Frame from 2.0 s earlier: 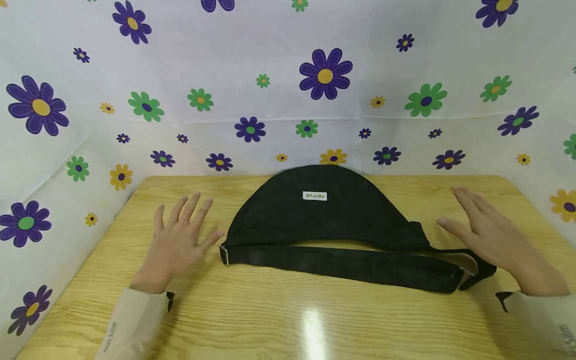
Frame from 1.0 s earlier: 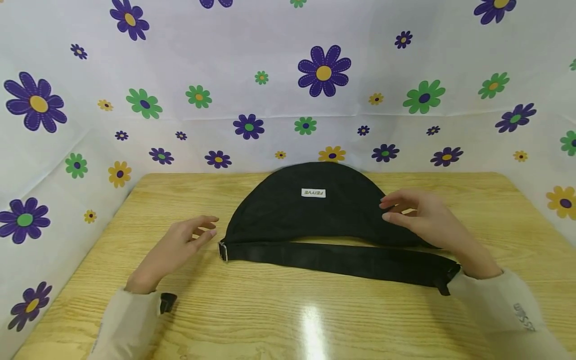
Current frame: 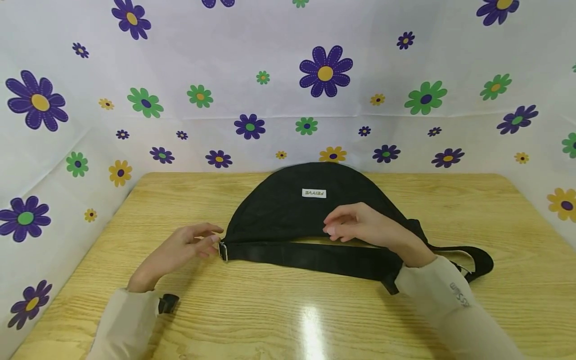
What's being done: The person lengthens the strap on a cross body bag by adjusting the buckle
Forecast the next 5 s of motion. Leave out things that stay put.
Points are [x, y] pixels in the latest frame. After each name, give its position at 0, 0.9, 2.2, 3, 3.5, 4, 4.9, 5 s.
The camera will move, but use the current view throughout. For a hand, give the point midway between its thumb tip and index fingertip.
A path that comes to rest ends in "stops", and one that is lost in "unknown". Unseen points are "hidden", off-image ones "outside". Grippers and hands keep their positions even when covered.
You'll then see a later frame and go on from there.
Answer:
left hand: [225, 232] [228, 234] [237, 234] [241, 241] [242, 239] [241, 234] stops
right hand: [328, 227] [305, 232] [290, 238] [269, 239] [264, 236] [263, 234] stops

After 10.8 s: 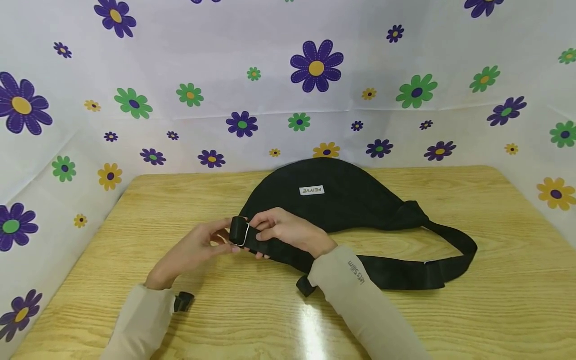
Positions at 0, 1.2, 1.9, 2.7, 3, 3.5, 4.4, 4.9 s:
right hand: [254, 234] [255, 233] [264, 236] [264, 235] [267, 235] [260, 230] [254, 227] [246, 235]

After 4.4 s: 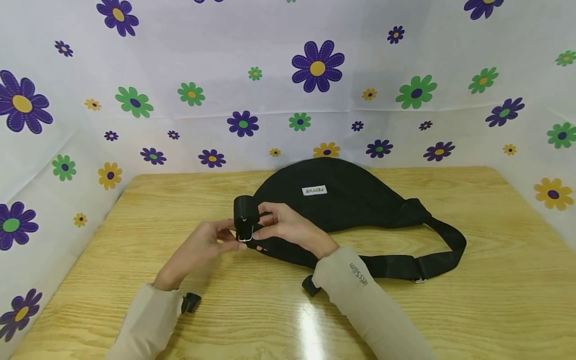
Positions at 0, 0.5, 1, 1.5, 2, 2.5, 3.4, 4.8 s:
left hand: [251, 233] [249, 234] [248, 233] [248, 231] [250, 234] [249, 231] [243, 232] [234, 229]
right hand: [255, 227] [246, 234] [246, 236] [248, 236] [253, 233] [266, 228] [278, 228] [305, 226]

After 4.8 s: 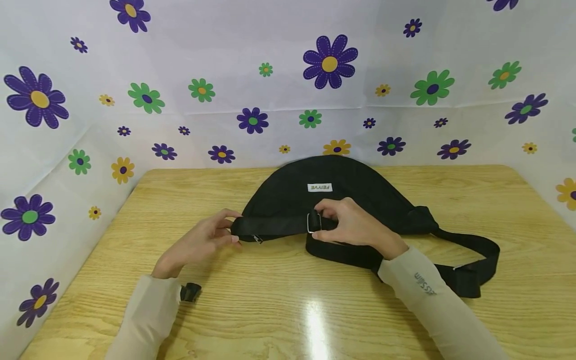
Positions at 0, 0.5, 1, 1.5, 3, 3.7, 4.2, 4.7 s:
left hand: [243, 226] [238, 225] [243, 222] [290, 207] [327, 226] [330, 227] [329, 224] [328, 219]
right hand: [314, 225] [324, 227] [324, 225] [325, 225] [336, 218] [343, 227] stops

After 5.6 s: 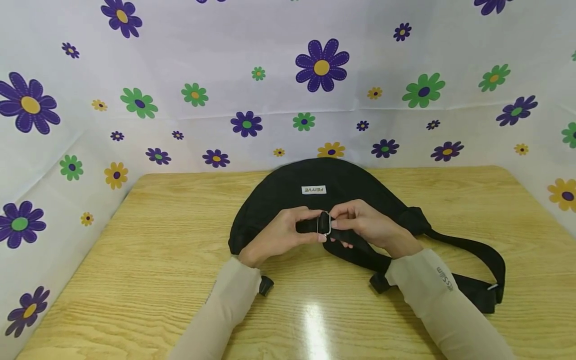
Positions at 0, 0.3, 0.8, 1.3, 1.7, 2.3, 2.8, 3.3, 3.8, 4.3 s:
left hand: [328, 224] [326, 220] [321, 216] [329, 223] [318, 215] [328, 225] [317, 215] [324, 221] [325, 221] [328, 224]

